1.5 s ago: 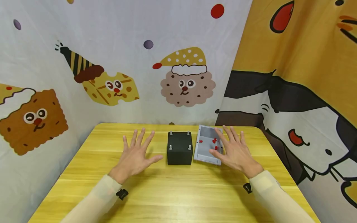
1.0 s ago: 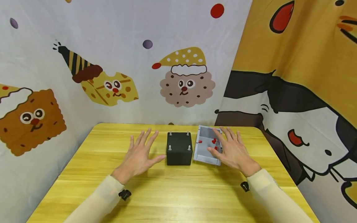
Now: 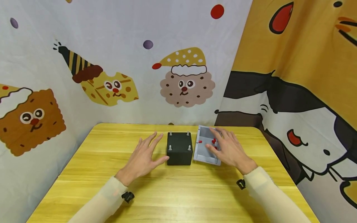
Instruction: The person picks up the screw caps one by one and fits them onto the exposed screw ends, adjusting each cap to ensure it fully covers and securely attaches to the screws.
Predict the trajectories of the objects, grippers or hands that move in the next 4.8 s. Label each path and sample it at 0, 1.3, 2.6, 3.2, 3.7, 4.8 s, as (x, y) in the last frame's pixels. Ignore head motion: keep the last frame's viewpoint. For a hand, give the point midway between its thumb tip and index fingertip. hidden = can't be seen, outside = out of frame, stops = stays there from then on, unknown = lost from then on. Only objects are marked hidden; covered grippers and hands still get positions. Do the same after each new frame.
left hand: (166, 146) (172, 146) stops
right hand: (210, 137) (208, 138) (205, 140) (202, 140) stops

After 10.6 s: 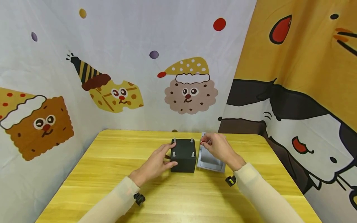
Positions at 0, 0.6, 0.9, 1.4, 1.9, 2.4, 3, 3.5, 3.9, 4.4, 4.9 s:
red screw cap: (202, 143) (200, 140) (198, 139) (198, 139) (197, 137) (196, 136) (194, 135) (195, 135) (193, 136) stops
right hand: (203, 144) (199, 140) (197, 139) (197, 139) (197, 138) (195, 136) (194, 136) (194, 136) (192, 136) stops

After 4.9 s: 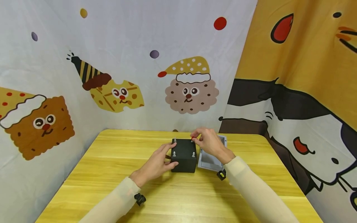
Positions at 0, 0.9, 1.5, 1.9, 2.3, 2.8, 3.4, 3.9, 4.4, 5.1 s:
right hand: (192, 138) (192, 140) (192, 140) (192, 140) (193, 139) (197, 139) (204, 139) (210, 140) (204, 146) (202, 147)

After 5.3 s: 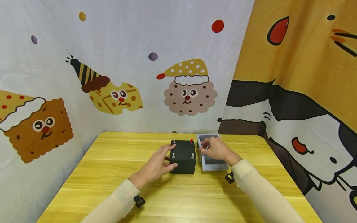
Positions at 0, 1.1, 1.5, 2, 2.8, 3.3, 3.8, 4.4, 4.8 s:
right hand: (202, 149) (207, 143) stops

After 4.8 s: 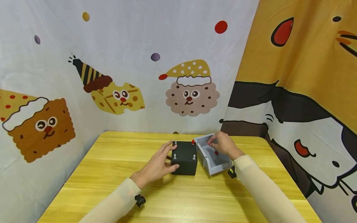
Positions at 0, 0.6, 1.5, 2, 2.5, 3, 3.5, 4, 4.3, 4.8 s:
red screw cap: (210, 144) (211, 145) (208, 145) (204, 148) (199, 150) (197, 151) (197, 153) (196, 153) (196, 154) (194, 157)
right hand: (210, 146) (211, 145) (207, 146) (203, 150) (199, 152) (197, 154) (197, 155) (195, 155) (195, 156) (194, 158)

